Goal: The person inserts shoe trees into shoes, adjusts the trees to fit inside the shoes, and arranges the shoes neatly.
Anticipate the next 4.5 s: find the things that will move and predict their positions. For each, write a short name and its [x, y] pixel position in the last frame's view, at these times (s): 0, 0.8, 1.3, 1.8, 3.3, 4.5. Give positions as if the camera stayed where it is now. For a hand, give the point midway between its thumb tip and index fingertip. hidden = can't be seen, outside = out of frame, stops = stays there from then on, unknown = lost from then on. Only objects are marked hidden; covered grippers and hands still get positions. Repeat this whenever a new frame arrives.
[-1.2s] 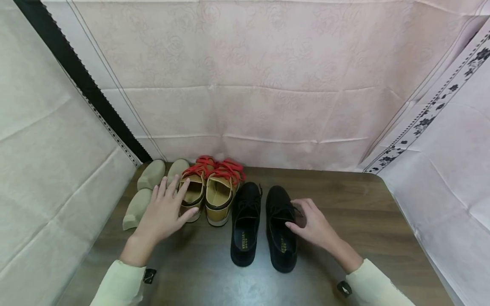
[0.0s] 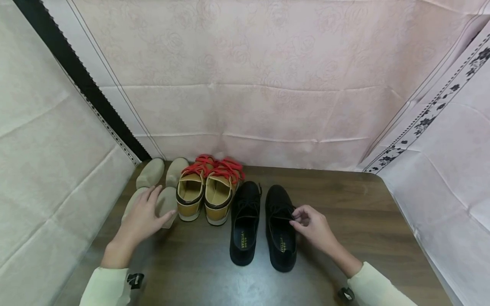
beige shoe tree: [167, 204] [167, 204] [166, 206] [165, 205] [160, 185] [194, 178]
left hand: [166, 198] [161, 211] [160, 213] [157, 211] [150, 193] [183, 184]

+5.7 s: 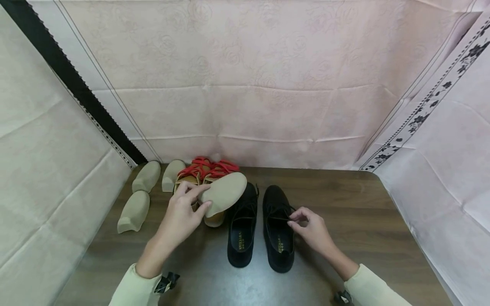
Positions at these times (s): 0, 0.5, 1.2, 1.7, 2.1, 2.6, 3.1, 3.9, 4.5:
beige shoe tree: [224, 193] [235, 200] [251, 218] [259, 230] [264, 233] [270, 234] [276, 235] [279, 237] [279, 238]
left hand: [209, 196] [221, 200] [237, 213] [249, 222] [255, 226] [264, 230] [273, 232] [282, 234] [282, 233]

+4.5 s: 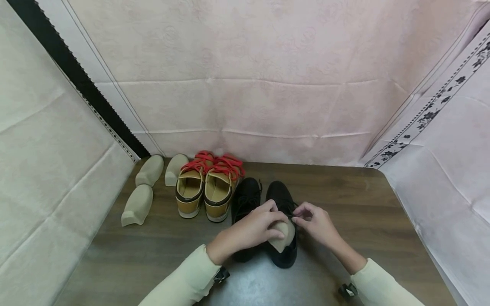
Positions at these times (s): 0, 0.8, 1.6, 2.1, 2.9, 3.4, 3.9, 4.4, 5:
beige shoe tree: [283, 235] [285, 232] [288, 230] [288, 229] [287, 228] stops
left hand: [286, 231] [289, 223] [290, 221] [289, 221] [286, 219] [286, 218] [285, 217] [284, 216] [283, 214]

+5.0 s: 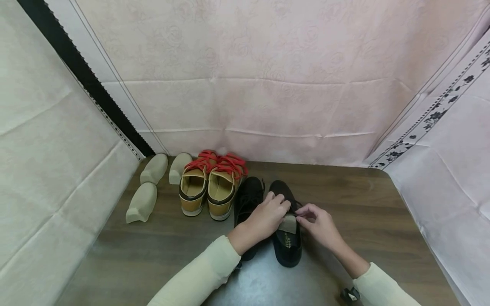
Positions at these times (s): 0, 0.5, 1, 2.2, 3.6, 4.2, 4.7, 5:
beige shoe tree: [289, 224] [288, 222] [288, 222] [286, 222] [286, 222] [294, 220] [303, 217] [310, 215]
black lace-up shoe: [286, 224] [286, 223] [285, 224] [284, 223] [285, 223] [293, 221] [302, 218] [308, 216]
left hand: [285, 214] [284, 211] [285, 213] [276, 206] unknown
right hand: [295, 216] [295, 216] [296, 217] [290, 247] [291, 253] [299, 248] [311, 244] [318, 242]

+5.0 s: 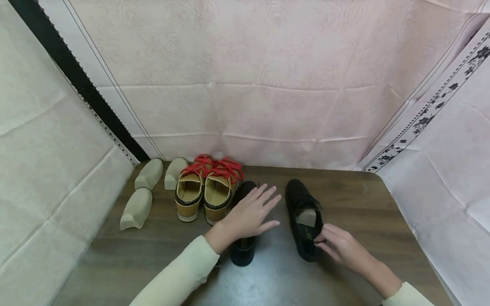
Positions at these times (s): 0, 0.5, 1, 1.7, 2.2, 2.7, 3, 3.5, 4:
beige shoe tree: [306, 218] [318, 215] [327, 210] [341, 206] [350, 203] [357, 202] [361, 201] [368, 200] [371, 198]
black lace-up shoe: [305, 219] [316, 216] [325, 213] [338, 209] [347, 206] [353, 205] [358, 204] [364, 203] [367, 202]
right hand: [315, 244] [327, 239] [335, 235] [349, 230] [358, 225] [365, 223] [369, 222] [376, 221] [382, 219]

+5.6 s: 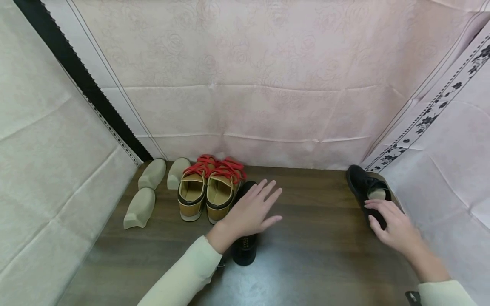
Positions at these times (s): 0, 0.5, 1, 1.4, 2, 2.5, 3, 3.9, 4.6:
left hand: [279, 203] [262, 199] [247, 193] [237, 190] [222, 187] [210, 187] [197, 191] [171, 194] [149, 198]
right hand: [366, 212] [340, 215] [318, 213] [304, 213] [280, 215] [269, 214] [260, 213] stops

